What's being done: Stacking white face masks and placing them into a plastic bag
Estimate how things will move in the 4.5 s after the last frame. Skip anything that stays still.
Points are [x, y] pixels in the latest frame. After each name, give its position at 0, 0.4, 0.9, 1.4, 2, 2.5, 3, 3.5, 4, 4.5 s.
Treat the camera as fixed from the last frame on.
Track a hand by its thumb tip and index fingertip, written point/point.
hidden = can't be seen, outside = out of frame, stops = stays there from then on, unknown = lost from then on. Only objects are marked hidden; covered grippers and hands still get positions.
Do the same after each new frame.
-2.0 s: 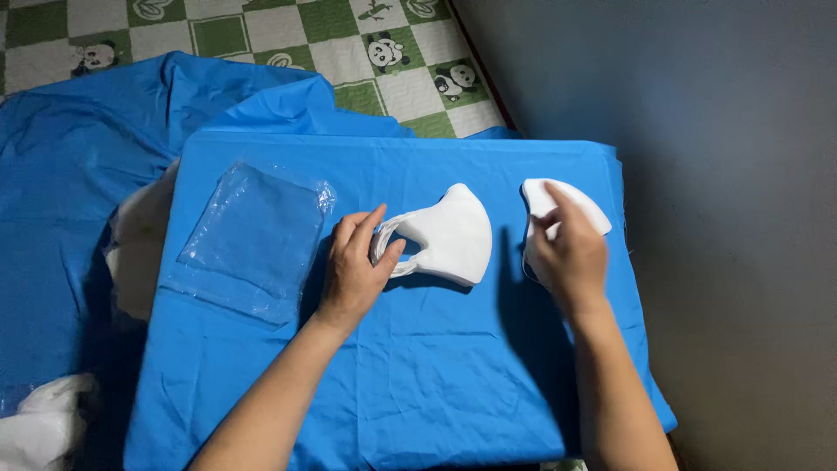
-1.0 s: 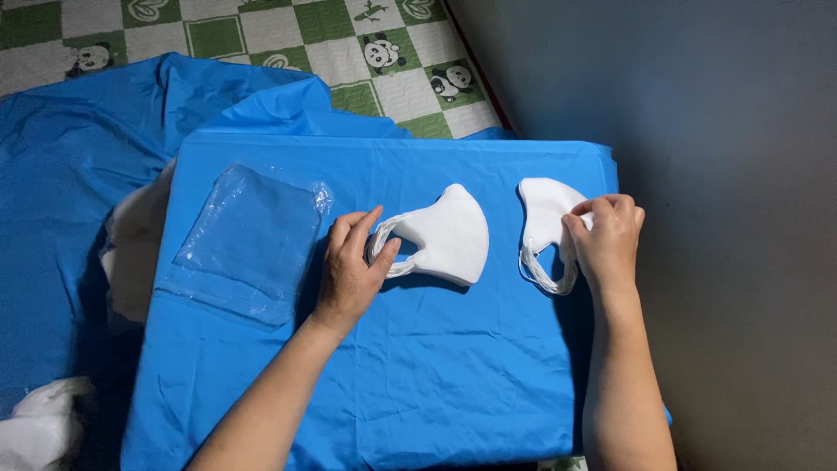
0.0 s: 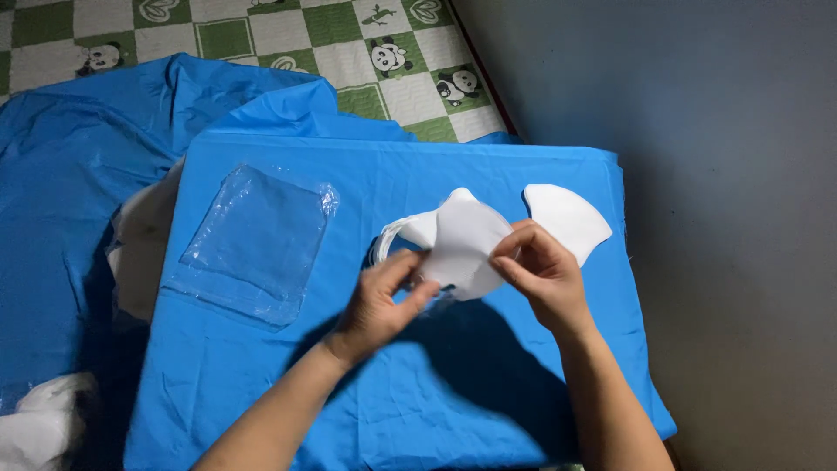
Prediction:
white face mask: [464, 249] [454, 249] [454, 235] [451, 238] [453, 239] [453, 239] [453, 239] [453, 239] hidden hidden
white face mask: [566, 218] [566, 218] [566, 218] [566, 218] [566, 218] [559, 222] [561, 217] [565, 215] [474, 241] [454, 237]
left hand: [439, 289]/[436, 266] [405, 257]/[399, 219] [390, 240]/[392, 216] [391, 243]/[393, 216] [402, 244]/[389, 211] [397, 244]/[387, 213] [398, 243]/[388, 211] [400, 244]/[393, 212] [429, 293]/[432, 233] [388, 237]/[384, 208]
right hand: [492, 259]/[498, 252] [497, 262]/[488, 237] [495, 247]/[489, 221] [497, 252]/[484, 227] [576, 225]/[578, 202] [576, 230]/[595, 213] [591, 226]/[592, 213] [589, 225]/[622, 175] [507, 259]/[509, 215] [487, 244]/[476, 229]

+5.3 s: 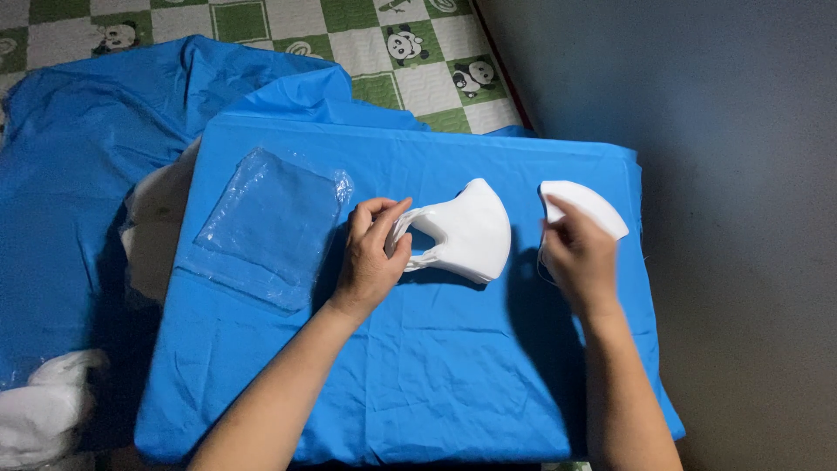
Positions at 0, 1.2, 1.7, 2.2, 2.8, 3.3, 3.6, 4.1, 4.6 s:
white face mask: [585, 209] [574, 214] [548, 240] [476, 225] [466, 231] stops
white face mask: hidden hidden [571, 213] [571, 213] [571, 213] [573, 224] [576, 222] [576, 227] [576, 235]
left hand: [408, 235]/[410, 200] [406, 229]/[401, 198] [436, 284]/[430, 208] [405, 231]/[402, 192] [415, 235]/[406, 197] [409, 227]/[400, 195] [410, 230]/[402, 200] stops
right hand: [545, 224]/[545, 197] [588, 225]/[608, 206] [605, 246]/[604, 229] [510, 236]/[527, 188] [501, 241]/[508, 203] [591, 231]/[613, 200] [591, 231]/[612, 201] [601, 216]/[610, 211] [607, 230]/[604, 211]

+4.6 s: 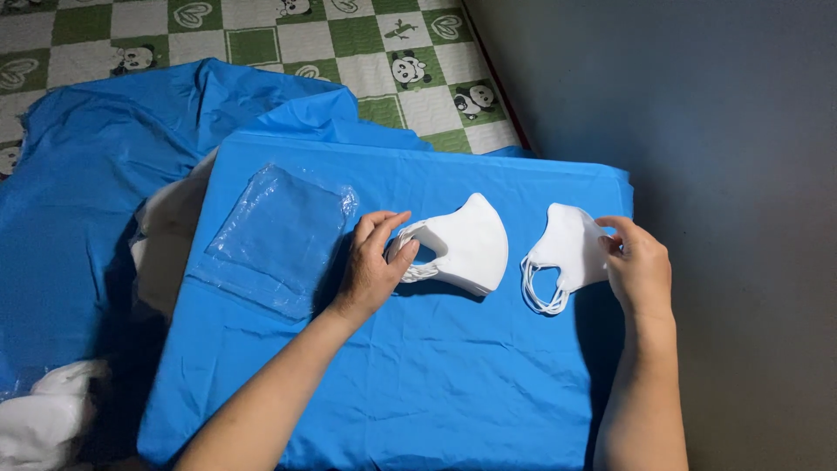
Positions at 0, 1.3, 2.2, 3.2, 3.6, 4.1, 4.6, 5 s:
white face mask: [573, 246] [502, 235] [468, 240] [470, 241] [470, 241] [470, 241] hidden hidden
white face mask: hidden [562, 223] [562, 223] [571, 243] [572, 239] [580, 265] [495, 233] [473, 238]
left hand: [414, 240]/[408, 212] [448, 274]/[444, 225] [422, 250]/[419, 213] [417, 240]/[413, 210] [418, 242]/[414, 211] [430, 259]/[427, 215] [419, 244]/[414, 200] [412, 238]/[416, 207]
right hand: [603, 243]/[600, 225] [542, 241]/[551, 229] [506, 245]/[495, 227] [587, 251]/[608, 221] [587, 252]/[602, 232] [610, 252]/[595, 241] [525, 243]/[533, 207] [509, 250]/[515, 209]

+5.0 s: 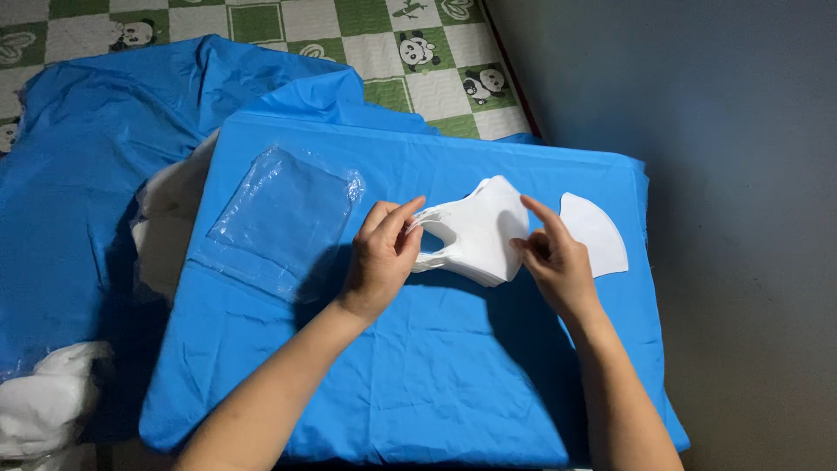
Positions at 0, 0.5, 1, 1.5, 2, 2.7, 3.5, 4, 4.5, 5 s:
stack of white face masks: [477, 258] [477, 258] [477, 258] [477, 258] [477, 258] [477, 258] [477, 258] [477, 258] [500, 238] [522, 240]
white face mask: [594, 234] [594, 234] [594, 234] [583, 237] [580, 238] [506, 255] [480, 228] [476, 229] hidden hidden
left hand: [417, 227]/[422, 195] [424, 235]/[421, 203] [429, 231]/[418, 199] [427, 231]/[417, 198] [425, 230]/[417, 197] [453, 276]/[460, 215] [421, 230]/[423, 200] [440, 231]/[422, 194] [482, 225]/[450, 194] [479, 235]/[460, 215]
right hand: [516, 242]/[525, 199] [512, 246]/[511, 216] [598, 241]/[617, 208] [594, 239]/[611, 219] [604, 233]/[613, 228] [545, 246]/[550, 236] [517, 229]/[526, 200] [510, 233]/[532, 200] [498, 242]/[521, 203] [497, 247]/[530, 196]

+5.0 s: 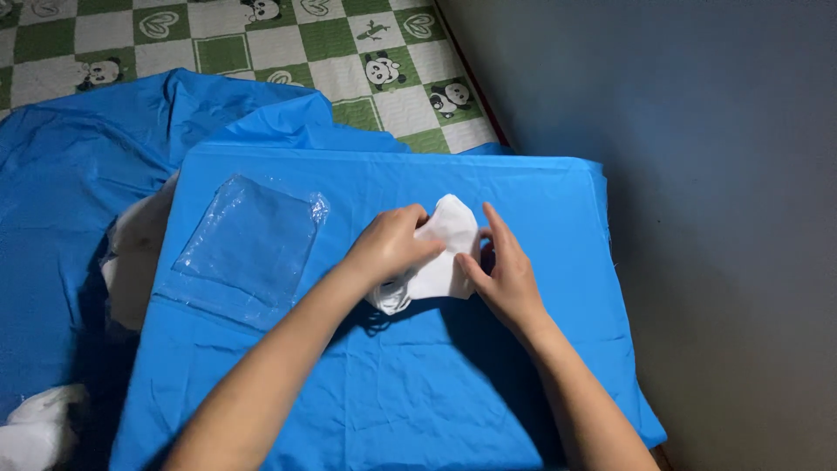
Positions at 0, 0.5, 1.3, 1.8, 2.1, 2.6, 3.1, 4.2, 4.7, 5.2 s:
stack of white face masks: [442, 253] [414, 270] [406, 267] [407, 265] [407, 268] [404, 268] [402, 269] [402, 274] [398, 274] [385, 280]
left hand: [442, 247]/[424, 228] [416, 292]/[397, 240] [411, 288]/[383, 245] [412, 292]/[386, 246] [414, 290]/[395, 244] [413, 286]/[393, 254] [409, 283]/[394, 259] [408, 284]/[395, 259] [404, 288]/[382, 255] [383, 286]/[359, 246]
right hand: [462, 256]/[488, 204] [428, 289]/[426, 247] [425, 288]/[425, 239] [425, 290]/[434, 231] [422, 293]/[441, 226] [419, 300]/[429, 236] [414, 302]/[426, 238] [426, 296]/[455, 228] [444, 294]/[447, 229] [483, 256]/[469, 228]

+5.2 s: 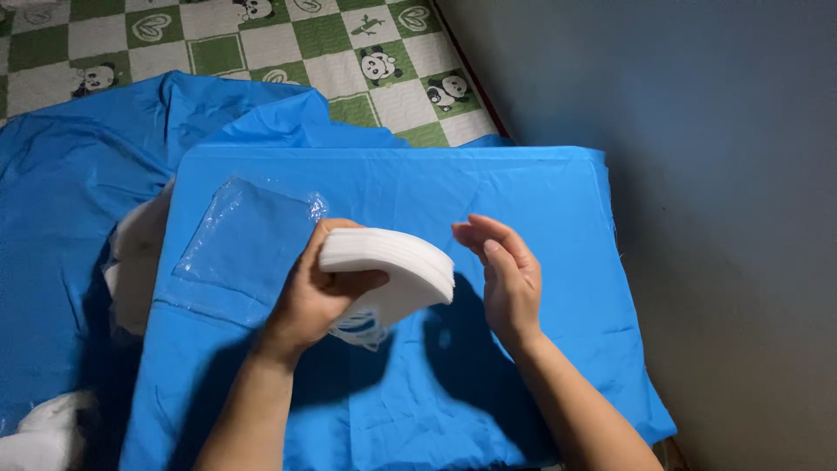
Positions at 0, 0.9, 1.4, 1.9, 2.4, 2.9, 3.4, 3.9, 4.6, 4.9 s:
stack of white face masks: [390, 272] [408, 267] [409, 270] [408, 269] [410, 276] [420, 282] [409, 301] stops
clear plastic bag: [243, 251] [243, 251] [243, 251] [243, 251] [243, 251] [243, 251] [243, 251] [243, 251] [306, 222] [315, 217]
left hand: [388, 279]/[362, 239] [414, 278]/[405, 255] [414, 280]/[407, 257] [408, 281]/[405, 256] [417, 298]/[404, 261] [391, 319]/[390, 259] [359, 353]/[351, 307] [226, 291]/[213, 238] [305, 258]/[298, 235] [317, 264]/[300, 232]
right hand: [488, 245]/[473, 218] [441, 270]/[437, 224] [444, 272]/[440, 226] [436, 278]/[433, 230] [412, 307]/[430, 219] [445, 282]/[442, 246] [423, 292]/[427, 221] [421, 294]/[406, 260] [415, 295]/[406, 258] [413, 294]/[404, 258]

